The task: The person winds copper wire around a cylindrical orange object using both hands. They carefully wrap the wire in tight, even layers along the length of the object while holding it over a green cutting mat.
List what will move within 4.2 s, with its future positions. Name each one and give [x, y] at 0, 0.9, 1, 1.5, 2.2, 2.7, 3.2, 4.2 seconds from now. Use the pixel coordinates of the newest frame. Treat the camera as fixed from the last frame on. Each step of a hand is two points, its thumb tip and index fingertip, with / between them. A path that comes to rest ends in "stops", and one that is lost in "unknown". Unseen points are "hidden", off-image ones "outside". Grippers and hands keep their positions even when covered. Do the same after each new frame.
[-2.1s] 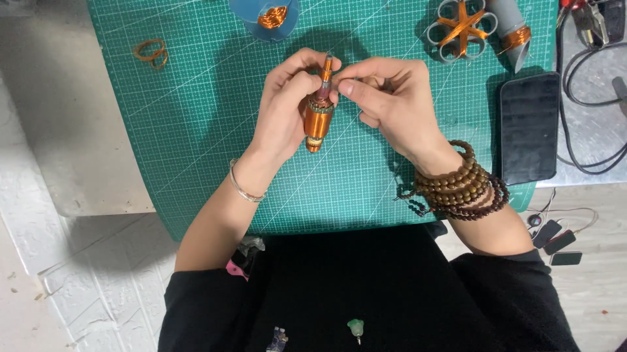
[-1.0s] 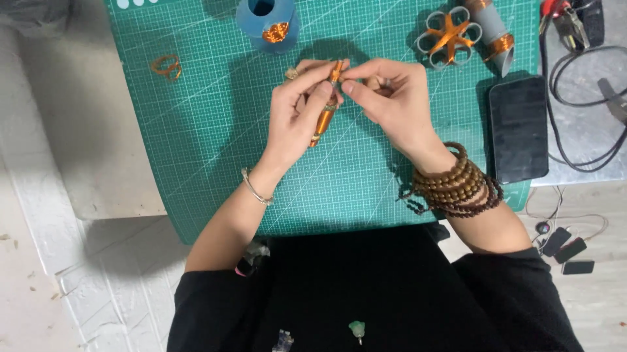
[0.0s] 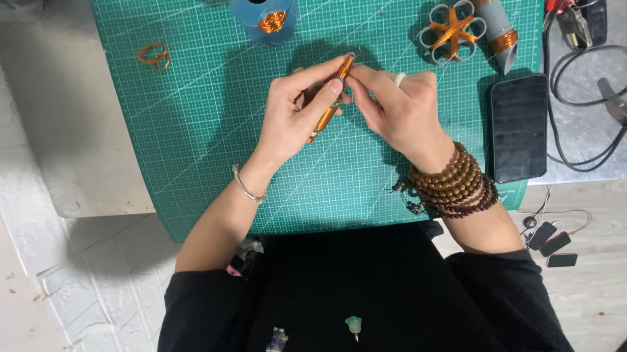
copper-wire-wrapped orange cylindrical piece: [331, 103] [325, 105] [325, 106] [326, 103] [327, 103] [320, 90] [324, 92] [327, 93]
left hand: [338, 87]/[346, 60] [332, 77]/[343, 65] [332, 77]/[343, 67] [335, 78]/[347, 68] [332, 78]/[340, 74] [338, 81]/[343, 66] [340, 83]/[346, 68] [343, 85]/[346, 73]

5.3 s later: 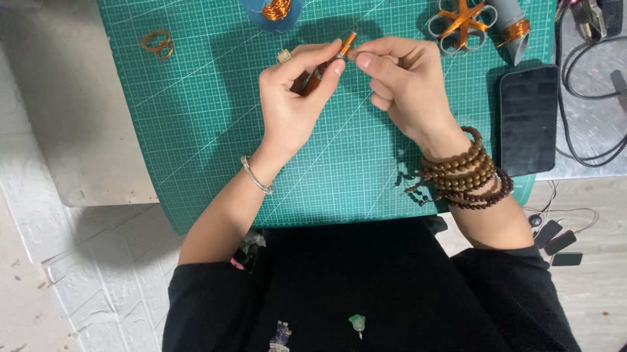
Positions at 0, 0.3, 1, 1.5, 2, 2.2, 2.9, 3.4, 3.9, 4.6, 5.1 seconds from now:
copper-wire-wrapped orange cylindrical piece: [321, 71] [323, 71] [324, 75] [329, 91] [326, 95] [325, 96] [324, 98] [323, 98] [324, 97] [329, 95] [334, 93]
left hand: [340, 64]/[340, 46] [340, 63]/[339, 47] [344, 68]/[345, 42] [334, 68]/[350, 51] [329, 73]/[346, 63] [331, 68]/[349, 67] [327, 77]/[351, 73] [325, 70]/[350, 74] [326, 76]/[350, 69] [334, 69]/[351, 54] [343, 75]/[348, 58]
right hand: [360, 54]/[350, 55] [359, 56]/[347, 57] [361, 60]/[349, 62] [357, 67]/[345, 64] [353, 74]/[343, 67] [352, 78]/[341, 67] [349, 77]/[341, 70] [350, 78]/[342, 73] [351, 76]/[340, 68] [355, 69]/[344, 69] [359, 70]/[348, 71]

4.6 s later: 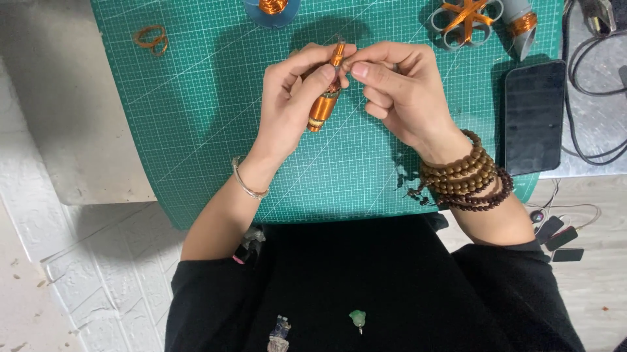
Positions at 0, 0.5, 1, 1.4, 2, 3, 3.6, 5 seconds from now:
left hand: [334, 66]/[351, 50] [343, 72]/[348, 54] [347, 73]/[342, 60] [333, 70]/[347, 66] [344, 74]/[340, 64] [323, 77]/[321, 84] [333, 77]/[330, 85] [339, 71]/[349, 80]
right hand: [356, 66]/[344, 66] [360, 67]/[348, 68] [361, 65]/[348, 66] [359, 66]/[348, 69] [360, 67]/[348, 68] [343, 77]/[341, 75] [348, 76]/[349, 58] [355, 70]/[357, 61]

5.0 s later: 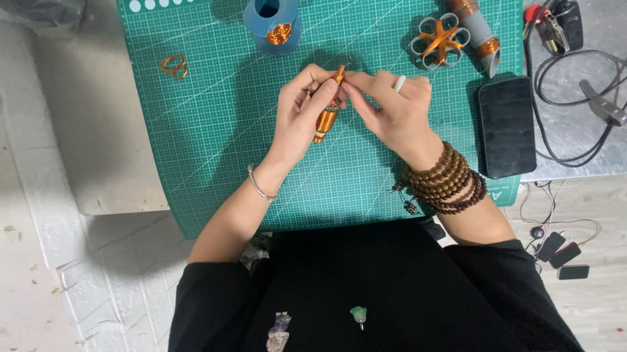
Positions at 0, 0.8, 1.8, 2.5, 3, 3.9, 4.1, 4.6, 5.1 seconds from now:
copper-wire-wrapped orange cylindrical piece: [330, 109] [334, 107] [336, 92] [328, 87] [328, 92] [327, 92] [326, 94] [324, 91] [332, 93]
left hand: [334, 83]/[343, 91] [335, 82]/[349, 87] [342, 86]/[354, 69] [341, 84]/[339, 67] [342, 88]/[341, 72] stops

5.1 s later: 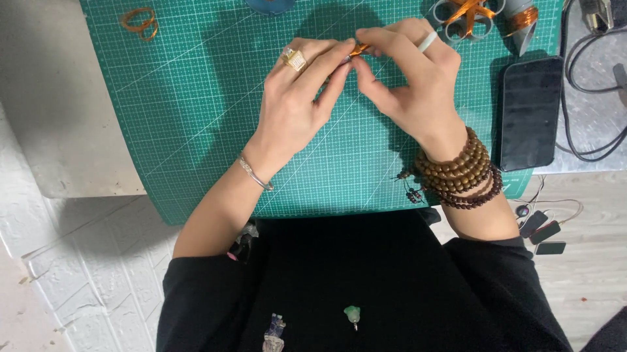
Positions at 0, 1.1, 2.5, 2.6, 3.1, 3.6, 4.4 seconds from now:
left hand: [347, 64]/[350, 43] [346, 61]/[345, 44] [341, 57]/[346, 36] [344, 58]/[344, 39] [333, 54]/[358, 29] [346, 60]/[346, 42] [348, 62]/[349, 44]
right hand: [356, 55]/[358, 38] [368, 54]/[373, 3] [359, 50]/[351, 51] [360, 52]/[351, 52] [361, 53]/[350, 53] stops

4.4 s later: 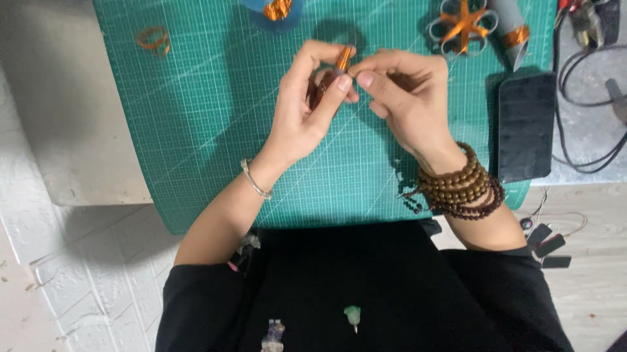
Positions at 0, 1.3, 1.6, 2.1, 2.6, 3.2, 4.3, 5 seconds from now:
copper-wire-wrapped orange cylindrical piece: [329, 81] [341, 85] [337, 85] [340, 87] [338, 89] [341, 85] stops
left hand: [348, 76]/[349, 60] [348, 76]/[354, 54] [349, 77]/[347, 58] [348, 76]/[358, 54] [342, 74]/[355, 42] [348, 76]/[354, 50] [351, 81]/[356, 62] [353, 81]/[354, 63]
right hand: [361, 71]/[351, 70] [368, 64]/[354, 65] [365, 69]/[352, 70] [366, 65]/[354, 68] [366, 68]/[353, 69] [367, 64]/[357, 67] [357, 73]/[365, 51] [357, 73]/[365, 58]

